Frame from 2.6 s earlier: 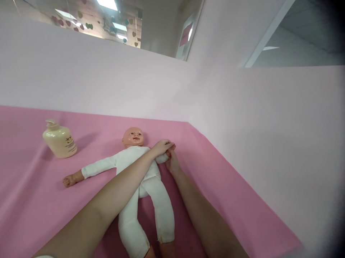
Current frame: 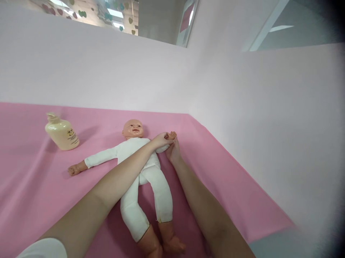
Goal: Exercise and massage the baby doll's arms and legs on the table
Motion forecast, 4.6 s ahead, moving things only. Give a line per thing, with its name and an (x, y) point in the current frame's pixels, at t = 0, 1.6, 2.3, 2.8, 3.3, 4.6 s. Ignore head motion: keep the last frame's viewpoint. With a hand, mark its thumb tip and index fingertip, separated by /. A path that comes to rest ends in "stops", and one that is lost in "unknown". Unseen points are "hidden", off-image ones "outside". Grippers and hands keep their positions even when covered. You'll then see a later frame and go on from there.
left hand: (173, 141)/(171, 139) (171, 134)/(174, 134) (168, 138)/(172, 134) (171, 138)/(173, 137) (172, 137)/(173, 139) (173, 134)/(171, 140)
right hand: (174, 135)/(170, 133) (169, 135)/(166, 134) (169, 137)/(171, 133) (168, 138)/(169, 133) (170, 136)/(167, 136) (172, 135)/(164, 135)

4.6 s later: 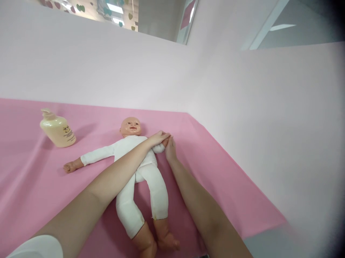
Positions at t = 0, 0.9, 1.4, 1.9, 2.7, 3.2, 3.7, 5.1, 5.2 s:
left hand: (171, 133)/(169, 138) (176, 140)/(170, 146) (169, 128)/(172, 134) (169, 130)/(171, 142) (172, 134)/(170, 128) (168, 127)/(170, 128) (171, 133)/(170, 135) (173, 133)/(170, 138) (173, 131)/(168, 138)

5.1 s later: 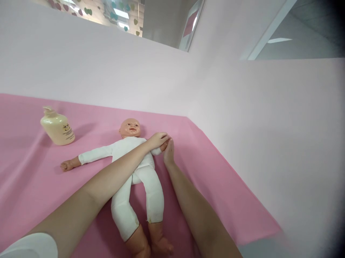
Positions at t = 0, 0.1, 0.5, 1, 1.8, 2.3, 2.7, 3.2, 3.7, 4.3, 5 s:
left hand: (172, 136)/(169, 141) (171, 134)/(167, 141) (165, 126)/(162, 136) (169, 135)/(168, 137) (169, 136)/(172, 138) (167, 138)/(169, 141) (152, 150)/(154, 153) (108, 154)/(112, 155) unknown

